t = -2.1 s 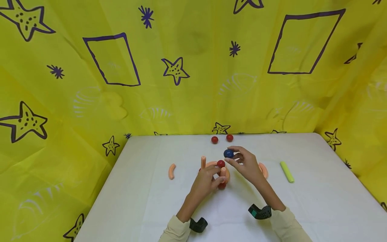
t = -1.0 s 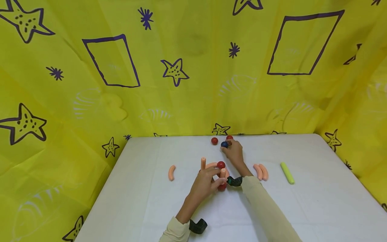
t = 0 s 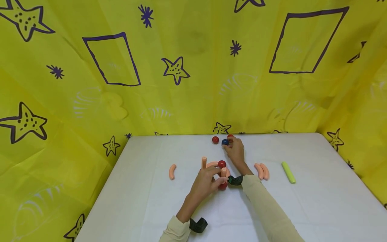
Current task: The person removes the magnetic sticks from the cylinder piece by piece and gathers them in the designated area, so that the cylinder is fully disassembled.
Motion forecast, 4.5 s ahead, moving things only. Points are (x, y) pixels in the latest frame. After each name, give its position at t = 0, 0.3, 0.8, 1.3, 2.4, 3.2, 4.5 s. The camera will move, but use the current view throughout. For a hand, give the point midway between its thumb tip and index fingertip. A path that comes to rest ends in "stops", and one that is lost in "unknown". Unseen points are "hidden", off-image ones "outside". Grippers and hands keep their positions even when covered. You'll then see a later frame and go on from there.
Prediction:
straight peach stick: (224, 173) (224, 174) (224, 174) (224, 174) (225, 176) (230, 177) (233, 173)
left hand: (229, 178) (228, 177) (229, 179) (229, 179) (227, 187) stops
right hand: (228, 143) (228, 143) (231, 142) (227, 142) (226, 179) (228, 184) (231, 180)

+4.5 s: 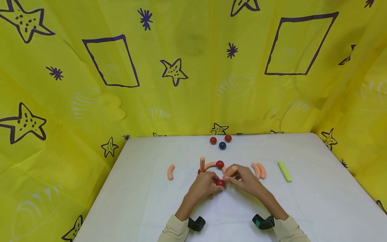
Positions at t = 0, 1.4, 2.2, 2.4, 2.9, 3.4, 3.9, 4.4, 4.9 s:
straight peach stick: (230, 172) (243, 161) (283, 159) (287, 162) (290, 167) (289, 169) stops
right hand: (229, 179) (246, 160) (286, 156) (291, 159) (294, 165) (294, 168) (293, 170) (294, 167) (278, 154)

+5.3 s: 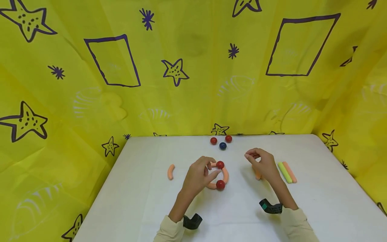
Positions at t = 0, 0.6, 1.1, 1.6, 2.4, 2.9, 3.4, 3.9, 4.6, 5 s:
straight peach stick: (203, 164) (203, 164) (203, 164) (205, 165) (211, 164) (211, 164) (212, 163) (215, 160) (225, 154) (234, 153)
left hand: (220, 168) (203, 167) (205, 172) stops
right hand: (249, 156) (214, 159) (205, 162) (209, 163) (210, 169) (211, 169) (212, 168) (214, 165) (226, 156) (238, 153)

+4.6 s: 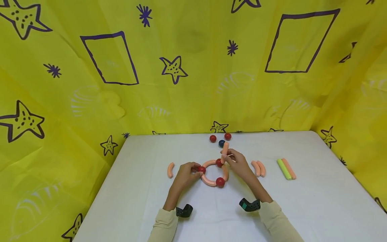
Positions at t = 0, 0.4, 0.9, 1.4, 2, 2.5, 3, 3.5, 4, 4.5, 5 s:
straight peach stick: (225, 152) (234, 151) (268, 151) (295, 160) (293, 166) stops
left hand: (204, 170) (204, 171) (204, 170) (204, 170) (204, 170) (205, 171) (204, 170) (204, 170) (204, 170) (209, 171) (216, 184)
right hand: (225, 154) (237, 151) (272, 150) (299, 161) (298, 167) (298, 167) (297, 156) (256, 157) (231, 172) (222, 183) (222, 183)

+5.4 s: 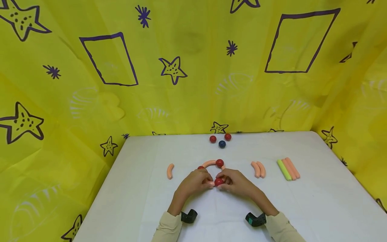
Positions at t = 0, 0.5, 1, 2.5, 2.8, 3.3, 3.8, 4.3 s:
curved peach stick: (209, 183) (208, 185) (208, 185) (203, 178) (203, 174) stops
curved peach stick: (209, 163) (209, 163) (209, 163) (215, 163) (219, 163) (222, 167) (222, 170) hidden
curved peach stick: (224, 168) (224, 168) (224, 168) (225, 178) (224, 181) (223, 186) (220, 190) (220, 191)
red ball: (201, 168) (201, 168) (201, 168) (205, 166) (209, 164) (211, 166) stops
red ball: (220, 163) (220, 163) (220, 163) (226, 164) (229, 169) (230, 175) (229, 182) (229, 183)
red ball: (219, 182) (220, 182) (220, 182) (216, 182) (213, 181) (212, 185) (207, 186) (207, 186)
left hand: (216, 185) (215, 187) (214, 186) (201, 166) (203, 168) (205, 172) stops
right hand: (221, 184) (221, 184) (222, 182) (226, 166) (229, 169) (231, 175) (227, 173) (215, 167)

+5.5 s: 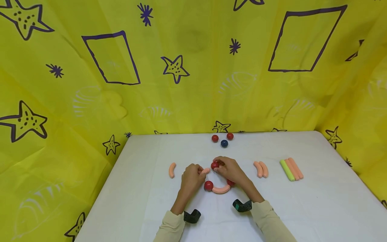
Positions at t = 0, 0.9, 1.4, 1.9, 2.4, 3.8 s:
curved peach stick: (204, 173) (167, 164) (165, 167) (167, 168) stops
red ball: (209, 186) (209, 185) (209, 185) (209, 185) (209, 185) (212, 193)
left hand: (208, 172) (170, 164) (168, 168) (169, 167) (168, 165) (207, 170)
right hand: (217, 165) (217, 166) (217, 166) (217, 166) (218, 165) (222, 172)

